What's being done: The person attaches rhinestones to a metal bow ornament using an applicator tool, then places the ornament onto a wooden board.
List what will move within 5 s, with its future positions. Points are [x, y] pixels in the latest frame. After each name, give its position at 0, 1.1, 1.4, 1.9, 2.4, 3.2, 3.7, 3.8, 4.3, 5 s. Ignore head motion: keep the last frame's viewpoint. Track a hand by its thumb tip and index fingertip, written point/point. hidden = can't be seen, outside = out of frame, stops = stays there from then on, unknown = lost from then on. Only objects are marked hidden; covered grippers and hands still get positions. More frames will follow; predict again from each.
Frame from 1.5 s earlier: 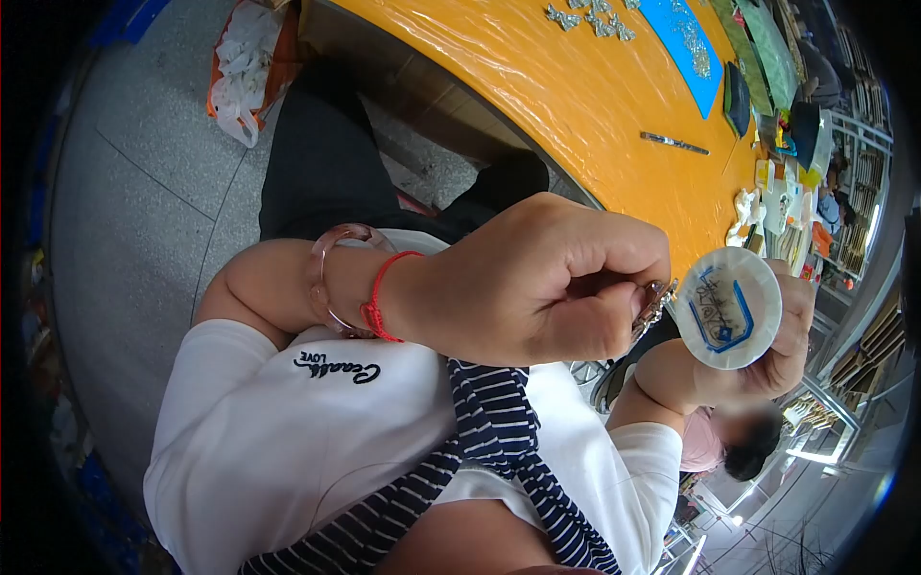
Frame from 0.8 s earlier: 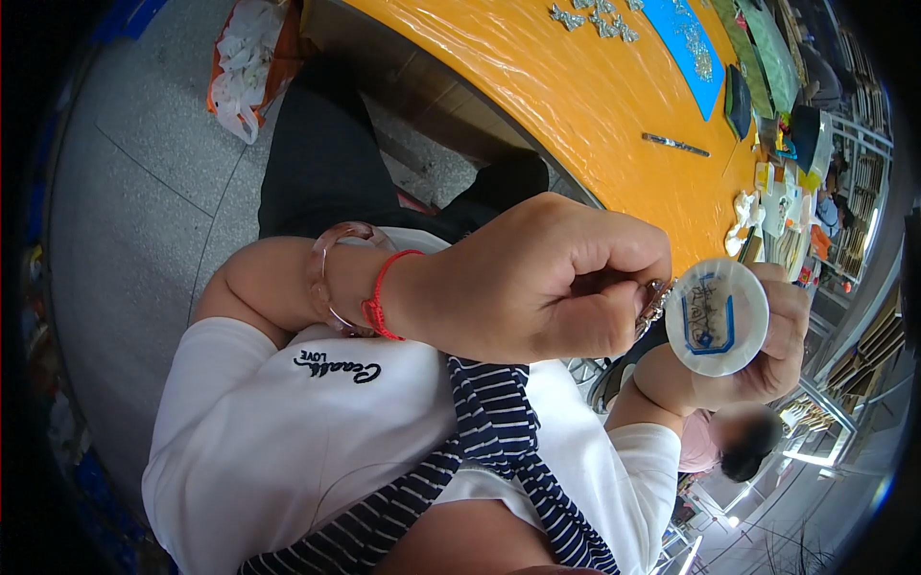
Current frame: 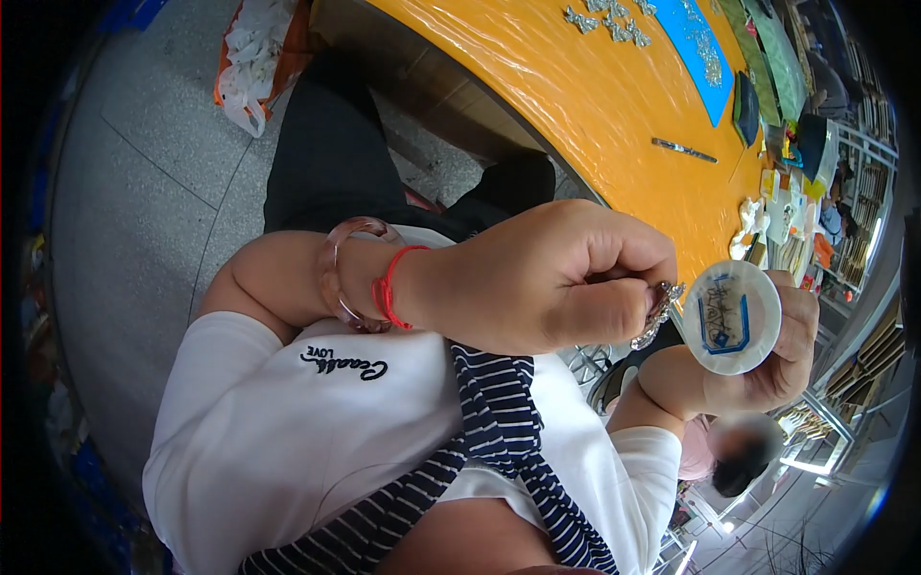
silver metal bow ornament: [658, 312] [655, 318] [656, 311] [658, 298] [651, 303] [618, 189] [663, 158] [658, 146] [670, 150] [672, 153]
white stick with round disc base: [731, 316] [707, 355] [696, 360] [692, 351] [772, 323] [680, 83] [655, 44] [642, 36] [616, 42] [614, 50]
black patterned applicator pencil: [684, 149] [684, 149] [684, 149] [684, 149] [684, 149] [716, 149] [766, 165] [767, 126] [726, 88] [716, 87]
left hand: [626, 306]/[628, 323] [629, 315]/[622, 339] [631, 311]/[624, 337] [631, 311]/[626, 331] [630, 297]/[626, 323] [621, 185]/[628, 199] [667, 157]/[663, 159] [642, 146]/[674, 140] [658, 162]/[673, 132] [652, 160]/[671, 132]
right hand: [704, 311]/[746, 312] [688, 336]/[730, 337] [685, 343]/[728, 341] [693, 343]/[731, 341] [705, 314]/[762, 308] [701, 182]/[708, 162] [747, 141]/[756, 149] [752, 115]/[756, 116] [703, 63]/[709, 67] [696, 64]/[702, 66]

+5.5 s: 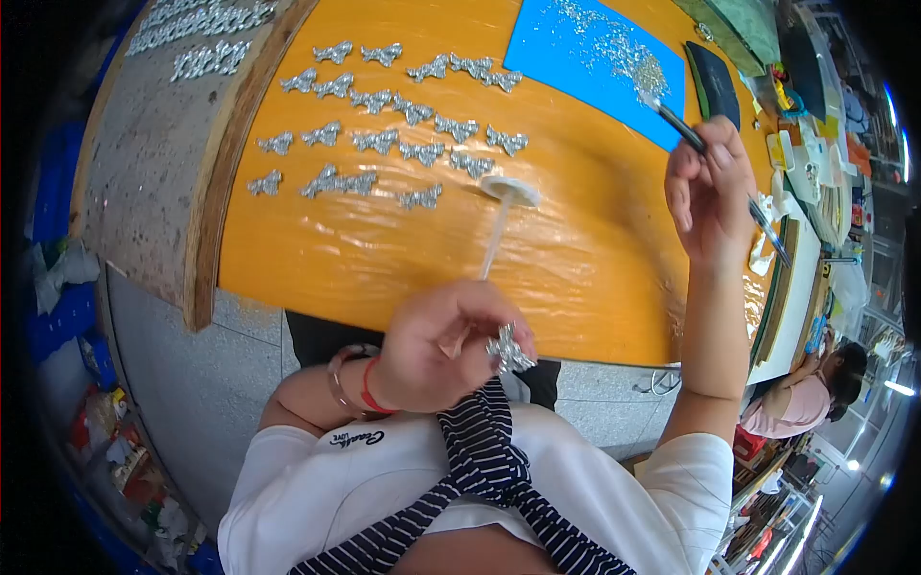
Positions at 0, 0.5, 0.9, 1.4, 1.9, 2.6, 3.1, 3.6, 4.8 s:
silver metal bow ornament: [508, 351] [544, 494] [548, 529] [531, 540] [531, 547] [525, 559] stops
white stick with round disc base: [508, 193] [569, 476] [554, 506] [548, 527] [539, 523] [515, 523] [514, 518] stops
black patterned applicator pencil: [724, 170] outside outside outside outside outside outside stops
left hand: [504, 353]/[522, 331] [527, 485]/[547, 481] [523, 521]/[541, 514] [512, 531]/[529, 530] [515, 541]/[525, 532] [514, 557]/[528, 544] [514, 551]/[523, 543] [514, 562]/[532, 537] [509, 546]/[522, 539]
right hand: [723, 147]/[700, 136] outside/[665, 537] outside outside outside outside outside outside [561, 574]/outside

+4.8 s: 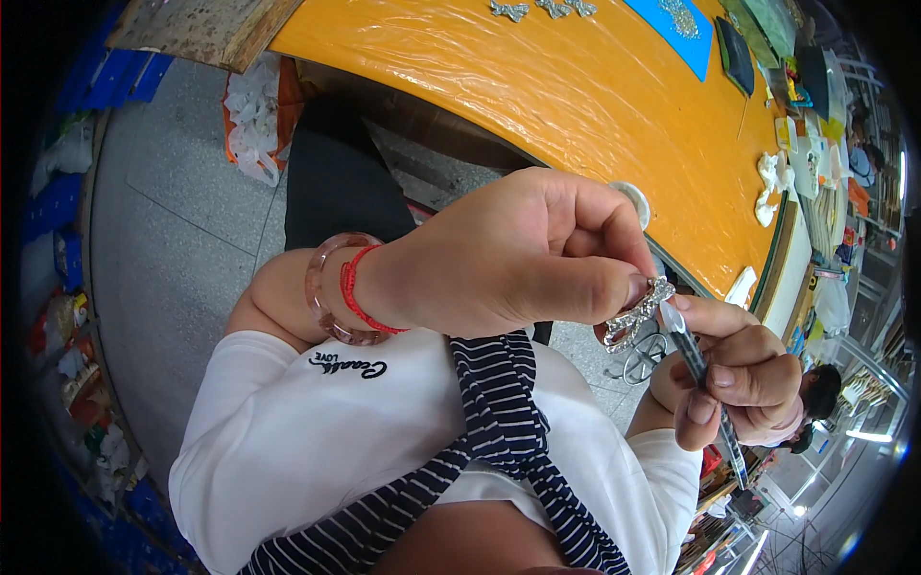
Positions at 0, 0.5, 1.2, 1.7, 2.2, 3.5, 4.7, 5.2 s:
silver metal bow ornament: [638, 312] [636, 311] [635, 308] [625, 212] [610, 129] [659, 236] [626, 335] [626, 333]
white stick with round disc base: [632, 204] [630, 203] [629, 202] [651, 130] [635, 56] [667, 126] [644, 213] [642, 214]
black patterned applicator pencil: [707, 384] [700, 383] [697, 384] [773, 194] [712, 87] [764, 268] [719, 373] [720, 368]
left hand: [622, 292]/[635, 285] [641, 291]/[644, 287] [643, 289]/[642, 286] [609, 196]/[623, 190] [594, 133]/[611, 114] [633, 210]/[648, 208] [618, 312]/[628, 306] [619, 311]/[629, 305]
right hand: [667, 402]/[722, 383] [665, 401]/[711, 384] [663, 392]/[710, 381] [766, 170]/[777, 161] [686, 46]/[691, 48] [790, 271]/[766, 249] [729, 381]/[735, 345] [728, 395]/[735, 345]

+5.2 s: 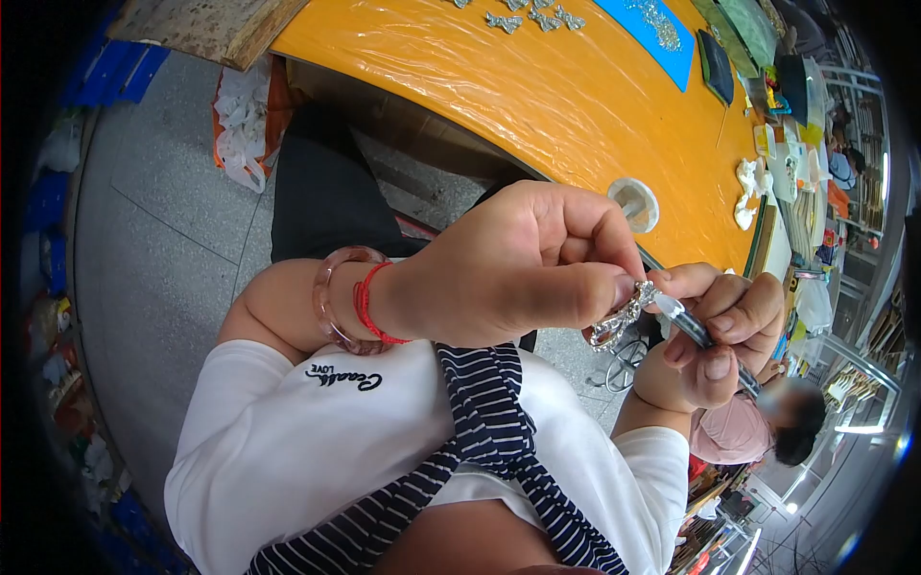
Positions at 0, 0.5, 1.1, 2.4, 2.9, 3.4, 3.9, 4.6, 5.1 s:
silver metal bow ornament: [622, 313] [622, 319] [624, 320] [617, 236] [615, 239] [616, 238] [606, 181] [578, 129] [575, 129]
white stick with round disc base: [632, 206] [633, 210] [633, 207] [530, 47] [552, 66] [571, 68] [641, 76] [615, 86] [614, 90]
black patterned applicator pencil: [709, 345] [712, 341] [715, 345] [668, 344] [644, 360] [669, 350] [712, 142] [703, 106] [705, 102]
left hand: [614, 293]/[623, 288] [614, 301]/[623, 295] [616, 299]/[625, 294] [588, 248]/[576, 200] [592, 248]/[578, 206] [592, 245]/[581, 204] [588, 184]/[607, 154] [566, 133]/[589, 120] [562, 144]/[589, 114]
right hand: [720, 365]/[721, 326] [730, 356]/[728, 323] [732, 362]/[728, 324] [678, 370]/[691, 318] [618, 373]/[654, 340] [656, 366]/[686, 332] [688, 98]/[690, 91] [681, 65]/[686, 70] [686, 63]/[688, 65]

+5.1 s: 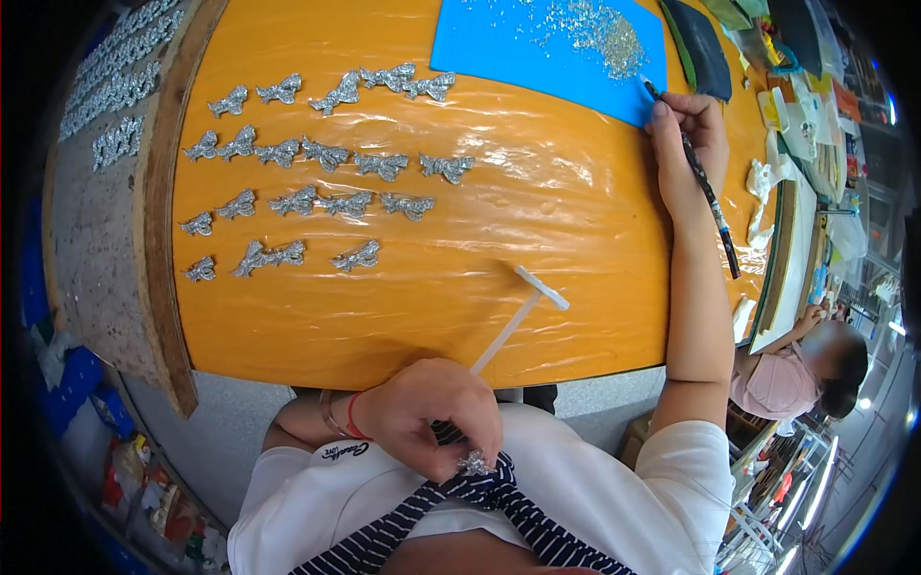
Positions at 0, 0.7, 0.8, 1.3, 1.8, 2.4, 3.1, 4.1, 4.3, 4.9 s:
silver metal bow ornament: [473, 466] [465, 459] [466, 461] [465, 459] [468, 456] [467, 453] [468, 451] [469, 453] [466, 450] [463, 447]
black patterned applicator pencil: [698, 172] [732, 111] [715, 124] [699, 128] [676, 140] [661, 156] [656, 165] [634, 146] [651, 148] [650, 152]
dark blue and green pad: [698, 49] [697, 29] [667, 43] [671, 50] [658, 56] [634, 69] [630, 70] [611, 51] [628, 58] [624, 56]
left hand: [467, 472]/[483, 454] [462, 454]/[471, 454] [465, 455]/[474, 455] [465, 451]/[474, 451] [468, 455]/[474, 445] [467, 447]/[476, 445] [466, 445]/[478, 441] [467, 447]/[476, 445] [462, 444]/[471, 444] [457, 447]/[466, 437]
right hand: [661, 105]/[663, 103] [691, 57]/[714, 67] [671, 69]/[694, 63] [678, 73]/[696, 58] [659, 80]/[687, 64] [641, 102]/[667, 80] [636, 108]/[661, 81] [621, 81]/[646, 55] [635, 89]/[657, 67] [636, 89]/[657, 66]

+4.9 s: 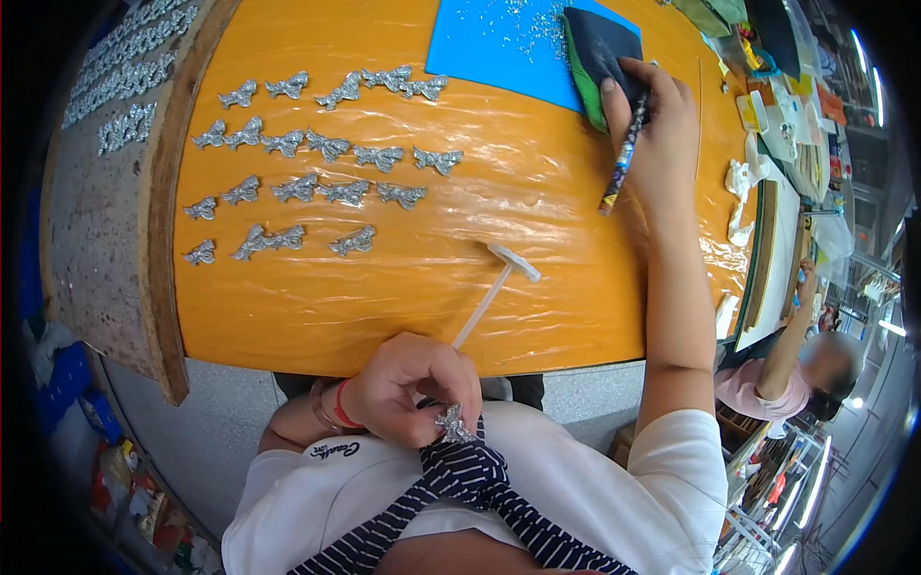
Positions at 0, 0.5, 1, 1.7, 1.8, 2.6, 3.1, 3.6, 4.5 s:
black patterned applicator pencil: [626, 148] [624, 148] [616, 155] [631, 150] [641, 148] [628, 140] [630, 143] [630, 147] [702, 164]
dark blue and green pad: [603, 62] [597, 58] [591, 62] [612, 68] [619, 71] [607, 61] [609, 63] [608, 63] [672, 66]
right hand: [612, 90]/[631, 70] [608, 84]/[624, 64] [603, 87]/[621, 65] [617, 90]/[636, 73] [623, 90]/[642, 76] [615, 80]/[631, 64] [614, 83]/[633, 66] [616, 84]/[634, 66] [682, 107]/[661, 80]

